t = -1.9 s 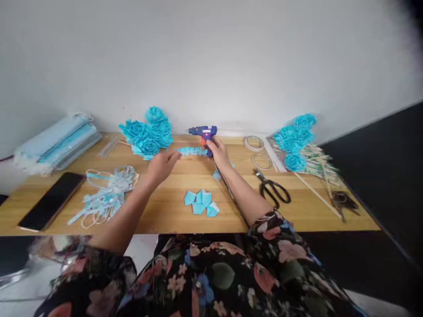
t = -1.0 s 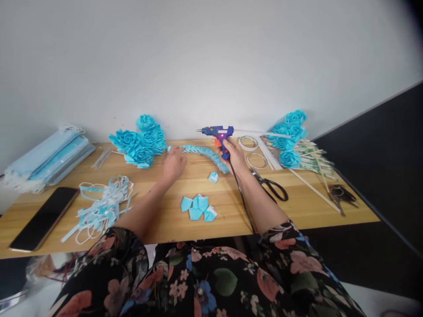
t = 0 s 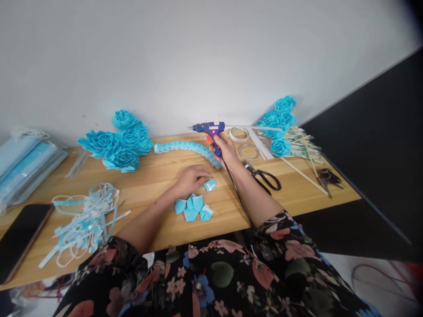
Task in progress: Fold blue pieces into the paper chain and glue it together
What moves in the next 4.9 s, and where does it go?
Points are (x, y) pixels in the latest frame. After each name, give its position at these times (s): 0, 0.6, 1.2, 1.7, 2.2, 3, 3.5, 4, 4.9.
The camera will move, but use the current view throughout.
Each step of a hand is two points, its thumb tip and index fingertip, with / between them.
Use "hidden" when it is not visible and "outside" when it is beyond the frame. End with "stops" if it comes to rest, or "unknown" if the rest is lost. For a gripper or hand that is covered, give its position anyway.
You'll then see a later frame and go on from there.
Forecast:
blue hot glue gun: (212, 130) (210, 133) (201, 132) (178, 134) (177, 137) (177, 138) (176, 139) (176, 140) (181, 135)
left hand: (208, 177)/(214, 179) (200, 172)/(208, 172) (202, 171)/(209, 174) stops
right hand: (214, 133)/(209, 137) (213, 136)/(207, 139) (202, 137)/(201, 141) (177, 138)/(179, 142) (177, 143)/(180, 146) (177, 143)/(180, 147) (176, 144)/(180, 148) (176, 146)/(178, 150) (181, 140)/(184, 144)

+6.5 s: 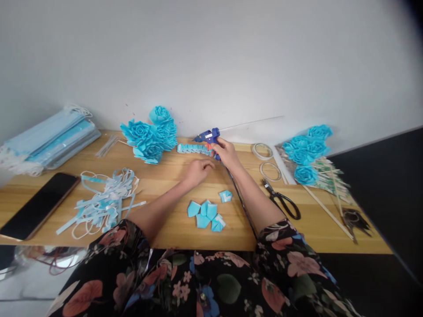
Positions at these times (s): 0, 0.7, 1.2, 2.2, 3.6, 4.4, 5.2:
blue hot glue gun: (211, 137) (214, 143) (210, 144) (206, 145) (216, 143) (218, 145) (216, 147)
left hand: (208, 168)/(215, 169) (184, 158)/(186, 150) (186, 158)/(187, 154) (187, 158)/(187, 159) (187, 158)/(190, 152) stops
right hand: (212, 144)/(210, 146) (212, 149)/(210, 150) (209, 152)/(207, 154) (205, 153)/(204, 155) (214, 149)/(213, 150) (215, 154)/(214, 152) (213, 156)/(212, 156)

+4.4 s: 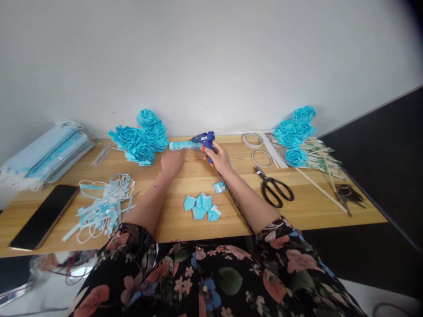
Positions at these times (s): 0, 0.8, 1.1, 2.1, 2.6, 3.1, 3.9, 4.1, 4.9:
blue hot glue gun: (206, 139) (205, 141) (204, 142) (203, 143) (210, 139) (210, 139) (208, 141) (208, 141) (222, 136)
left hand: (180, 154)/(184, 150) (181, 156)/(185, 152) (181, 156)/(185, 152) (181, 156)/(185, 152) (182, 156)/(185, 152) (187, 156)/(190, 152) stops
right hand: (204, 148)/(204, 146) (203, 150)/(202, 150) (202, 152)/(201, 151) (202, 152)/(201, 151) (209, 145)/(207, 146) (209, 147)/(208, 148) (207, 149)/(208, 151) (207, 149)/(208, 152) (223, 143)/(219, 140)

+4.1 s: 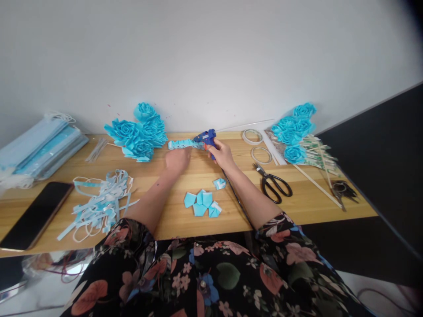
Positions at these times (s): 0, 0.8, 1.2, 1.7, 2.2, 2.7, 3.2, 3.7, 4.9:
blue hot glue gun: (208, 137) (222, 132) (219, 135) (211, 141) (210, 141) (220, 136) (218, 138) (218, 140) (226, 135)
left hand: (188, 152)/(189, 150) (189, 152)/(192, 147) (192, 152)/(192, 151) (192, 151)/(191, 155) (193, 152)/(191, 155) (191, 152)/(191, 155) (194, 153)/(196, 150) (195, 152)/(196, 150) (199, 155)/(202, 150)
right hand: (207, 145)/(208, 149) (224, 139)/(219, 136) (219, 143)/(216, 142) (210, 148)/(211, 150) (209, 149)/(209, 150) (219, 143)/(218, 144) (218, 146)/(217, 148) (217, 148)/(217, 151) (224, 142)/(221, 142)

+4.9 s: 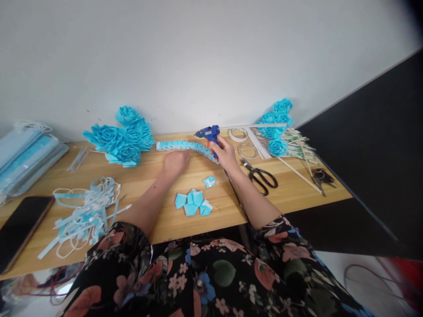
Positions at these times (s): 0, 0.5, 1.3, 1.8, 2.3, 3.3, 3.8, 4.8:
blue hot glue gun: (211, 134) (224, 124) (211, 140) (213, 139) (219, 137) (215, 140) (225, 133) (221, 143)
right hand: (210, 141)/(208, 141) (225, 130)/(221, 130) (213, 148)/(212, 150) (214, 146)/(213, 148) (219, 144)/(219, 146) (216, 147)/(215, 151) (226, 138)/(225, 141) (222, 149)/(221, 152)

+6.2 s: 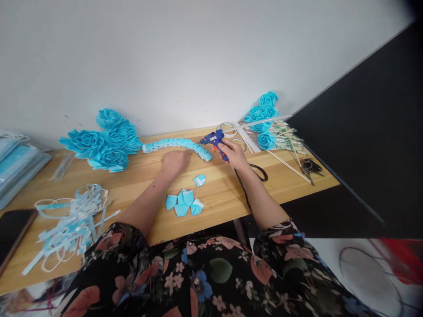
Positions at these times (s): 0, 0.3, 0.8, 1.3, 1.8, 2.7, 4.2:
blue hot glue gun: (215, 139) (213, 140) (218, 134) (223, 140) (218, 143) (225, 138) (224, 142)
right hand: (217, 143)/(213, 146) (215, 144)/(212, 149) (221, 140)/(218, 141) (226, 147)/(221, 147) (220, 149)/(217, 150) (228, 144)/(224, 145) (228, 148)/(225, 152)

